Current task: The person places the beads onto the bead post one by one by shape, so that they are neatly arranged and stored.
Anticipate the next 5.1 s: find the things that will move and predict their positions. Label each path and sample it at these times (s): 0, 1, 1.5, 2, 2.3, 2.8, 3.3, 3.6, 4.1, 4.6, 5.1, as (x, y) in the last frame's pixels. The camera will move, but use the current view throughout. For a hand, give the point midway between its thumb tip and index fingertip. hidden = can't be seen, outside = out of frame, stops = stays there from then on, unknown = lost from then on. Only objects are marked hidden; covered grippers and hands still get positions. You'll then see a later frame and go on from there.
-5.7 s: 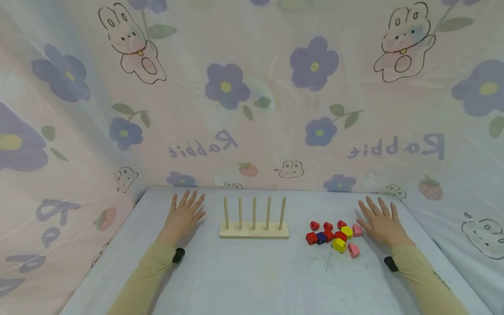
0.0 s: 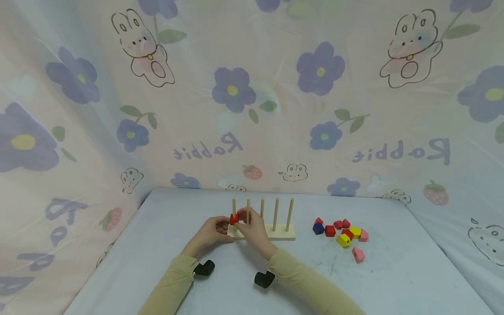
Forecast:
dark blue cube bead: (318, 228) (318, 228) (318, 228) (318, 228) (319, 229) (316, 229) (315, 223) (313, 201) (290, 182) (255, 184) (235, 194)
right hand: (238, 220) (266, 237) (314, 226) (323, 226) (320, 227) (317, 228) (318, 221) (316, 201) (294, 181) (259, 186) (239, 193)

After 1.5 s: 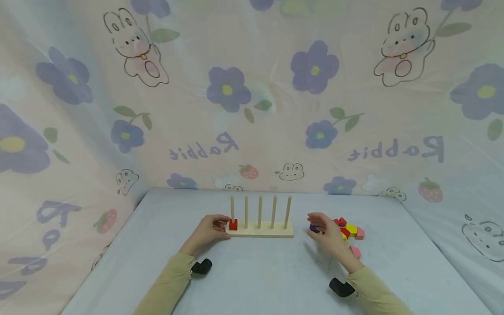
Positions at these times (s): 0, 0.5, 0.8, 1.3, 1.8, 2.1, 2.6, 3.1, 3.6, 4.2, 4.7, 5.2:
dark blue cube bead: (315, 227) (315, 227) (314, 227) (311, 228) (311, 221) (308, 200) (285, 180) (251, 184) (231, 194) (232, 204) (233, 218) (233, 220)
right hand: (310, 225) (320, 224) (317, 226) (313, 227) (314, 219) (312, 200) (289, 180) (255, 185) (235, 193) (237, 203) (237, 219) (244, 223)

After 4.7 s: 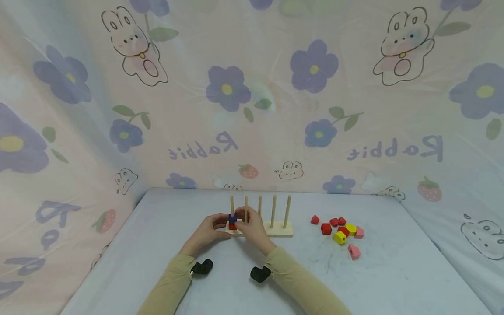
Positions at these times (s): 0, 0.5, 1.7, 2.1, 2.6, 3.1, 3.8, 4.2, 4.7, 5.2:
red cube bead: (326, 228) (326, 228) (326, 228) (326, 226) (324, 207) (307, 179) (241, 186) (231, 194) (230, 193) (232, 205)
right hand: (236, 218) (244, 222) (325, 223) (325, 228) (326, 209) (310, 180) (242, 187) (232, 193) (231, 193) (234, 203)

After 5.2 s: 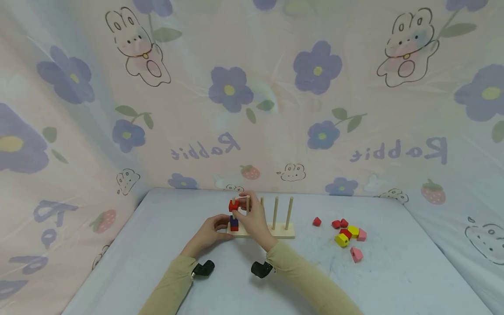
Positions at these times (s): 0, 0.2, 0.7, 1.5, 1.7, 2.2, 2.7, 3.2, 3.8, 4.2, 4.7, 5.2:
yellow hexagonal bead: (342, 240) (342, 240) (342, 240) (342, 240) (342, 240) (342, 240) (341, 240) (340, 241) (333, 220) (308, 195) (271, 187) (250, 192)
right hand: (236, 204) (237, 211) (241, 216) (289, 225) (312, 224) (346, 236) (346, 240) (344, 244) (338, 221) (311, 197) (273, 188) (252, 193)

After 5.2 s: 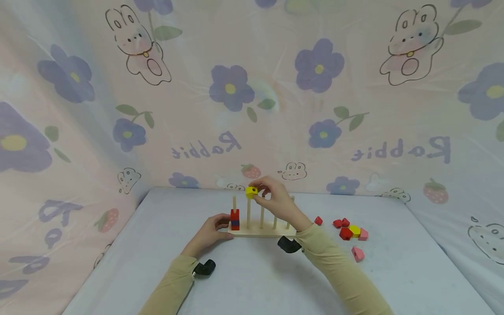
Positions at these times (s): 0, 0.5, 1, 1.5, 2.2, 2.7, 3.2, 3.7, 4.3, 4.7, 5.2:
yellow hexagonal bead: (251, 192) (249, 198) (249, 214) (248, 225) stops
red hexagonal bead: (346, 234) (346, 234) (346, 234) (346, 234) (346, 234) (346, 234) (346, 234) (344, 235) (346, 238) (342, 232) (313, 198)
right hand: (254, 193) (250, 196) (252, 212) (254, 222) (288, 231) (343, 228) (354, 232) (349, 233) (347, 240) (342, 233) (314, 199)

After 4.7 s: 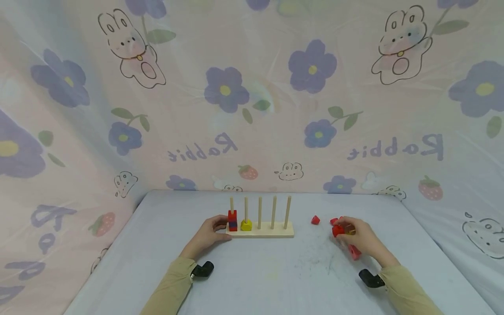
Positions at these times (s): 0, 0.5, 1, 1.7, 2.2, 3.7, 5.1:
red hexagonal bead: (338, 231) (308, 197) (266, 188) (245, 193) (246, 206) (246, 219) (246, 219)
right hand: (339, 232) (310, 199) (267, 188) (245, 193) (248, 202) (311, 221) (351, 231)

